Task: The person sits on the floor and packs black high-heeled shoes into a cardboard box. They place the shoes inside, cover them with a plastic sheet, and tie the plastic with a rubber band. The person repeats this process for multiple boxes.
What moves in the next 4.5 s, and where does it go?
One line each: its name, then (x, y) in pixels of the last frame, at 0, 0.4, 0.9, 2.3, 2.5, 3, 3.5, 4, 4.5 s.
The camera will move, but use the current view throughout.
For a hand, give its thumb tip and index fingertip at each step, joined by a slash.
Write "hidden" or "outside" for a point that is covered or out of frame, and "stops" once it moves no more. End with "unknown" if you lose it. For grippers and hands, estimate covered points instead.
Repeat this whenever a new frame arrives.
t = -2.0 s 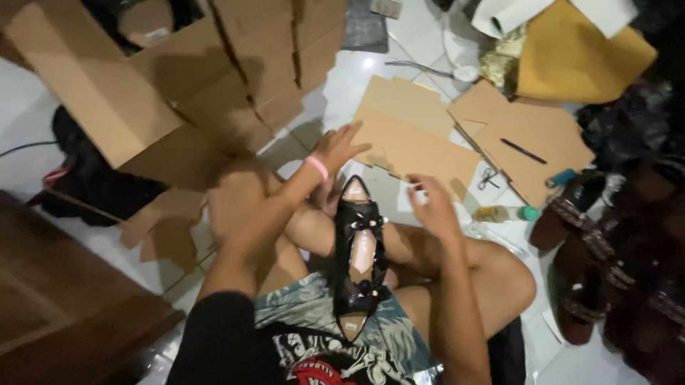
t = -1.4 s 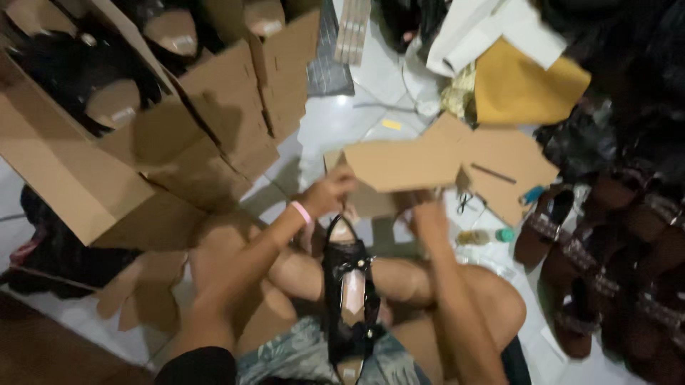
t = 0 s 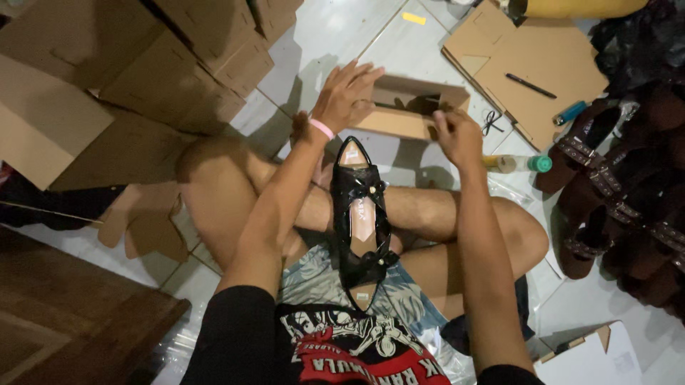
brown cardboard shoebox: (409, 107) (404, 113) (384, 97) (427, 115) stops
black pointed shoe with bow: (356, 182) (356, 182) (356, 182) (322, 158) (317, 178) (304, 171) (308, 95) (322, 83) (328, 72)
black pointed shoe with bow: (364, 265) (364, 265) (364, 265) (438, 182) (442, 190) (437, 180) (416, 138) (413, 134) (417, 130)
left hand: (371, 107)/(379, 72) (375, 108)/(366, 95) (324, 48)/(323, 41) (299, 157)/(302, 89) (300, 162)/(294, 97) (292, 164)/(290, 112) (364, 169)/(329, 113) (389, 161)/(325, 104) (406, 163)/(309, 101)
right hand: (441, 114)/(441, 116) (435, 113)/(453, 99) (419, 134)/(428, 110) (481, 167)/(476, 157) (492, 166)/(485, 164) (501, 161)/(492, 159) (443, 143)/(431, 139) (429, 150)/(417, 153) (434, 160)/(431, 167)

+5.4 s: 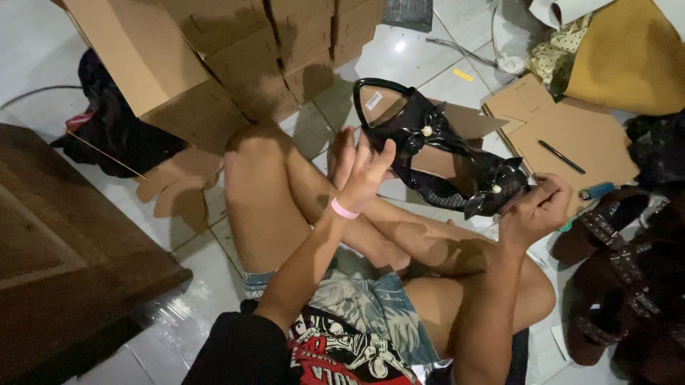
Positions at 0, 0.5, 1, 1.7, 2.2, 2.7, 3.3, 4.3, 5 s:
brown cardboard shoebox: (455, 134) (455, 134) (441, 136) (420, 148) (388, 234) (137, 42) outside stops
black pointed shoe with bow: (405, 126) (417, 142) hidden hidden hidden hidden hidden hidden hidden
black pointed shoe with bow: (476, 182) (535, 175) (442, 157) (419, 148) hidden hidden outside stops
clear plastic bag: hidden hidden hidden hidden hidden hidden hidden (493, 270) (427, 148)
left hand: (387, 141)/(383, 121) (403, 148)/(409, 156) (380, 153)/(388, 136) (386, 153)/(370, 137) unknown
right hand: (554, 177)/(537, 178) (626, 205)/(605, 201) (514, 153)/(509, 159) (466, 141)/(471, 127) (324, 238)/(334, 207) (190, 155)/(176, 111) outside outside (514, 282)/(545, 267)

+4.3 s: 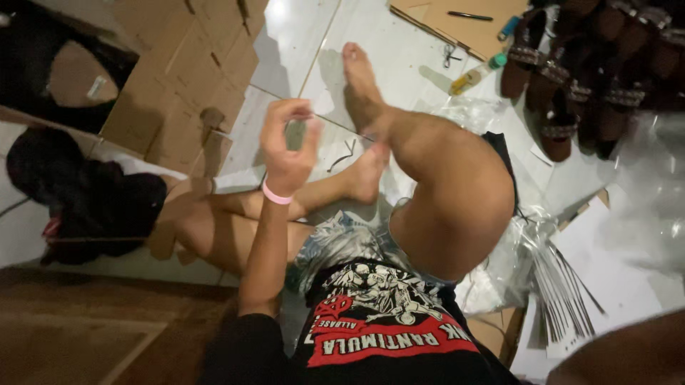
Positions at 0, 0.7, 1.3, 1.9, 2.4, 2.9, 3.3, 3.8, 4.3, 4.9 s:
clear plastic bag: (482, 123) (376, 67) (298, 128) (256, 105) (333, 84) outside (514, 38) (324, 100) (331, 125) (348, 137)
left hand: (315, 119)/(305, 104) (353, 24)/(360, 17) (301, 101)/(306, 97) (237, 135)/(245, 123) (221, 141)/(208, 133) (412, 114)/(419, 110) (409, 93)/(409, 76) (250, 85)/(234, 113) (313, 91)/(283, 17) (330, 106)/(332, 84)
right hand: (570, 207)/(571, 180) (493, 136)/(508, 110) (471, 120)/(479, 98) (319, 42)/(307, 53) outside outside (658, 17)/(660, 6) (432, 107)/(432, 100) (362, 98)/(364, 101) (389, 94)/(410, 76)

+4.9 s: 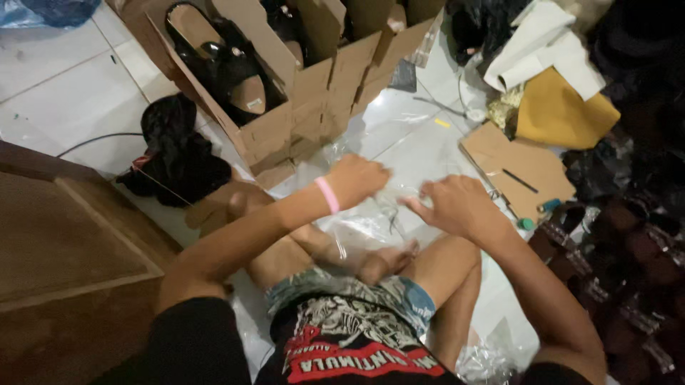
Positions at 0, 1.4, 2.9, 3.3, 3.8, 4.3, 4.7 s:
clear plastic bag: (375, 219) (427, 235) stops
stack of cardboard shoeboxes with black shoes: (394, 45) outside (460, 172) (446, 178) (448, 178) (437, 172) (441, 167)
left hand: (372, 191)/(381, 178) (413, 68)/(421, 23) (367, 172)/(359, 156) (358, 192)/(353, 181) (361, 196)/(356, 171) (359, 193)/(353, 170) (363, 181)/(358, 156)
right hand: (418, 205)/(439, 202) (360, 88)/(358, 83) (472, 193)/(462, 185) (460, 192)/(450, 184) (467, 200)/(455, 191) (472, 212)/(458, 200) (477, 203)/(460, 190)

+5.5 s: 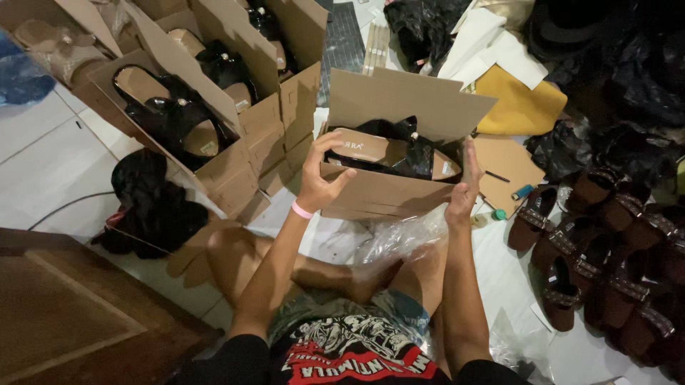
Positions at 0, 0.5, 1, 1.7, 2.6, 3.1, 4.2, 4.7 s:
clear plastic bag: (401, 246) (401, 246) (401, 246) (410, 261) (392, 185) (384, 203) (381, 212) (399, 204)
left hand: (353, 171)/(340, 147) (338, 170)/(323, 135) (370, 113)/(346, 112) (382, 241)/(382, 232) (331, 139)/(332, 132) (353, 153)/(353, 147) (415, 180)/(403, 152) (361, 185)/(359, 169)
right hand: (464, 185)/(472, 147) (450, 180)/(447, 184) (447, 179)/(446, 183) (472, 242)/(499, 241) (464, 154)/(466, 152) (436, 176)/(444, 170) (439, 179)/(441, 174) (467, 159)/(468, 163)

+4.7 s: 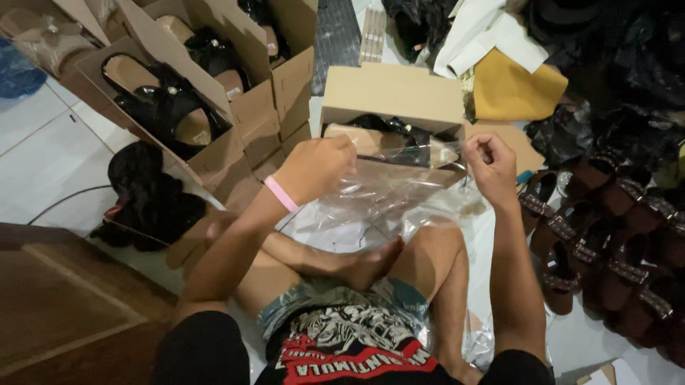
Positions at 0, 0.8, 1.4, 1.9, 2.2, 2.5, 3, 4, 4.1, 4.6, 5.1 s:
clear plastic bag: (396, 190) (390, 160) (391, 170) (399, 176) (401, 173) (392, 172) (400, 175) (392, 186) (385, 180) (344, 169) (378, 227)
stack of cardboard shoeboxes with black shoes: (392, 158) (392, 158) (392, 158) (392, 158) (392, 158) (392, 158) (394, 157) (352, 181) (338, 172) (298, 173) (311, 381)
left hand: (357, 172)/(356, 155) (320, 109)/(320, 114) (323, 136)/(323, 133) (317, 150)/(319, 149) (318, 165)/(317, 169) (320, 171)/(316, 173) (338, 206)/(334, 196) (332, 83)/(334, 78) (329, 111)/(327, 95) (325, 194)/(328, 188) (335, 350)/(304, 295)
right hand: (466, 144)/(467, 148) (475, 133)/(474, 139) (457, 132)/(451, 138) (431, 188)/(431, 179) (419, 185)/(425, 188) (400, 172)/(404, 185) (383, 193)/(386, 207) (458, 177)/(456, 206) (455, 180)/(455, 208) (363, 122)/(355, 111) (446, 292)/(425, 235)

